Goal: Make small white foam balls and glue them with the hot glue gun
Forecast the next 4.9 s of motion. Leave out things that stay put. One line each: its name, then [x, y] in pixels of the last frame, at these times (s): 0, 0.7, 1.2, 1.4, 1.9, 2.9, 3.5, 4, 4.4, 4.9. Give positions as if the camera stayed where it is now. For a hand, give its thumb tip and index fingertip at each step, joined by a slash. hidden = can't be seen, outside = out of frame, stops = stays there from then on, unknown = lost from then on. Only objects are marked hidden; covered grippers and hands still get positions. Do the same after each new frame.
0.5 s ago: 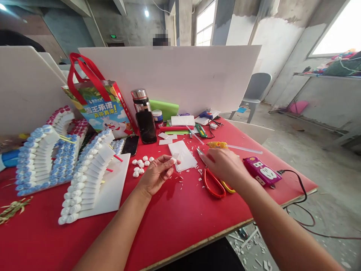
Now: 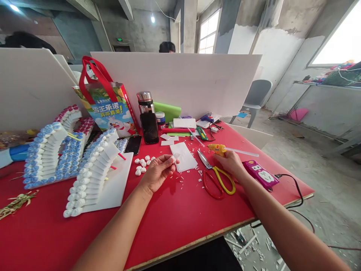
yellow hot glue gun: [219, 149] [194, 147] [190, 152] stops
small white foam piece: [175, 157] [165, 151] [165, 153] [165, 152] [166, 153] [166, 152] stops
left hand: [175, 160]/[175, 161] [165, 153]/[165, 156] [166, 154]/[167, 156] [164, 153]/[166, 155] [165, 154]/[166, 155] [166, 153]/[164, 156] [166, 153]/[166, 155] [168, 154]/[168, 156] stops
right hand: [215, 155]/[222, 162] [190, 153]/[191, 163] [186, 159]/[190, 169] [185, 160]/[189, 168] [186, 160]/[190, 169] [186, 159]/[195, 170] stops

